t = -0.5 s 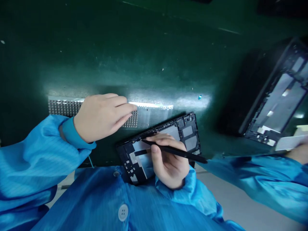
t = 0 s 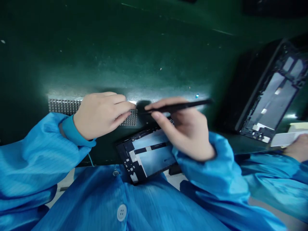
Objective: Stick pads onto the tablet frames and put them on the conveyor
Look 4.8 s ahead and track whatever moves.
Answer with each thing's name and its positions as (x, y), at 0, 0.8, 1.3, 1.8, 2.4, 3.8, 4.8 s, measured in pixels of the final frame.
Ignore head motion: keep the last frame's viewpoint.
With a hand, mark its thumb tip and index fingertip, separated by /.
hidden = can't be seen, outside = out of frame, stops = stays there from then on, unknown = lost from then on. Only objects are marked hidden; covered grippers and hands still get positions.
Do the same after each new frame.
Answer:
black tweezers: (176, 107) (207, 127) (201, 132) (161, 97) (209, 129) (232, 157) outside
black tablet frame: (154, 148) (154, 148) (154, 148) (154, 148) (154, 148) (156, 145) (149, 142)
left hand: (128, 109)/(131, 109) (128, 109)/(130, 109) (128, 109)/(130, 108) (128, 109)/(131, 109) (130, 110)/(130, 107) (146, 146)/(136, 121) (149, 152)/(141, 128)
right hand: (148, 116)/(146, 112) (187, 123)/(190, 121) (170, 126)/(170, 120) (142, 107)/(138, 106) (183, 125)/(186, 123) (209, 153)/(210, 151) (181, 176)/(183, 170)

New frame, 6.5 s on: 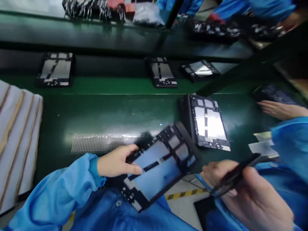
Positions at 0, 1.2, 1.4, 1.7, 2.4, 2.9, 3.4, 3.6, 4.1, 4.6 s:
black tweezers: (235, 175) (139, 137) (140, 164) (138, 168) (137, 139) (144, 163) (137, 140) (139, 140) (159, 146) (161, 150)
black tablet frame: (159, 166) (143, 173) stops
left hand: (143, 170)/(141, 157) (122, 144)/(121, 145) stops
right hand: (234, 161)/(209, 171) (130, 146)/(127, 143) (133, 165)/(132, 158) (128, 169)/(125, 164) (128, 143)/(126, 143) (133, 164)/(132, 161) (129, 145)/(126, 145) (129, 146)/(126, 145) (149, 145)/(148, 144) (148, 151)/(147, 148)

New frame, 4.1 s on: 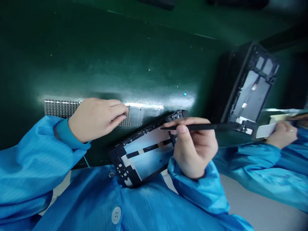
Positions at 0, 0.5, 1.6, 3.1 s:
black tweezers: (198, 127) (189, 131) (202, 124) (217, 138)
left hand: (122, 113)/(122, 115) (122, 114)/(122, 115) (122, 113)/(122, 115) (131, 125)/(124, 119)
right hand: (175, 123)/(174, 120) (166, 128)/(166, 125) (180, 120)/(179, 120) (192, 138)/(189, 133)

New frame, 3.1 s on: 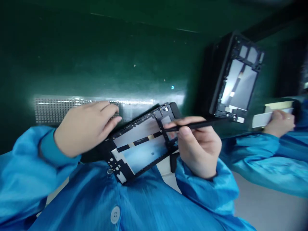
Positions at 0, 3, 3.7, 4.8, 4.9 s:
black tweezers: (197, 124) outside (135, 84) (144, 134) (148, 107)
black tablet frame: hidden (161, 158) (132, 136) stops
left hand: (120, 119)/(115, 116) (139, 151)/(135, 142) (113, 108)/(113, 109) stops
right hand: (176, 127)/(173, 123) outside/(269, 145) (116, 95)/(120, 95) (126, 132)/(124, 126) (124, 115)/(123, 110)

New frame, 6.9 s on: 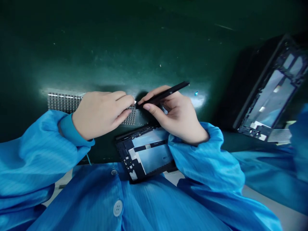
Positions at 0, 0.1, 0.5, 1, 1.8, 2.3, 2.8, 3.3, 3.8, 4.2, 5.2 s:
black tweezers: (163, 95) (162, 93) (207, 128) (210, 124) (211, 103) (210, 127) (162, 99) (173, 95) (227, 170) (222, 164) (283, 77)
black tablet frame: (153, 148) (153, 148) (153, 148) (153, 148) (153, 148) (153, 148) (153, 148) (153, 148) (166, 146) (171, 147) (234, 50)
left hand: (127, 108)/(125, 107) (127, 107)/(124, 106) (128, 106)/(126, 105) (128, 105)/(127, 105) (128, 108)/(127, 106) (128, 106)/(127, 105) (127, 108)/(127, 106) (127, 107)/(125, 104) (153, 151)/(141, 122) (155, 153)/(145, 122) (155, 96)/(143, 45)
right hand: (139, 105)/(141, 101) (139, 106)/(141, 102) (185, 125)/(190, 123) (175, 120)/(178, 115) (183, 104)/(181, 104) (182, 121)/(188, 120) (142, 110)/(143, 105) (157, 105)/(152, 102) (206, 161)/(209, 159) (200, 156)/(203, 155) (232, 60)/(221, 62)

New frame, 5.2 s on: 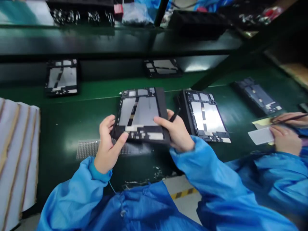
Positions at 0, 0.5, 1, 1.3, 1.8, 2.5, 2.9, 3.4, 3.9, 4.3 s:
black tweezers: (175, 115) (183, 135) (193, 162) (201, 182) (157, 144) (136, 136) (141, 165) (143, 151) (138, 139) (144, 157)
black tablet frame: (141, 116) (111, 75) (111, 75) (111, 75) (111, 75) (111, 75) (111, 75) hidden hidden hidden
black tablet frame: (163, 67) (150, 67) (157, 71) (156, 114) (142, 168) (132, 161) stops
left hand: (124, 134)/(115, 118) (129, 144)/(134, 141) (147, 138)/(145, 136) (153, 119)/(148, 120) (124, 153)/(124, 151) (121, 144)/(123, 144) (123, 145)/(125, 145) stops
right hand: (151, 114)/(155, 112) (145, 58)/(146, 57) (161, 73)/(165, 79) (191, 170)/(195, 192) (144, 149)/(143, 147) (128, 143)/(130, 142) (133, 168)/(132, 166) (132, 156)/(129, 152) (130, 144)/(129, 143) (137, 158)/(137, 156)

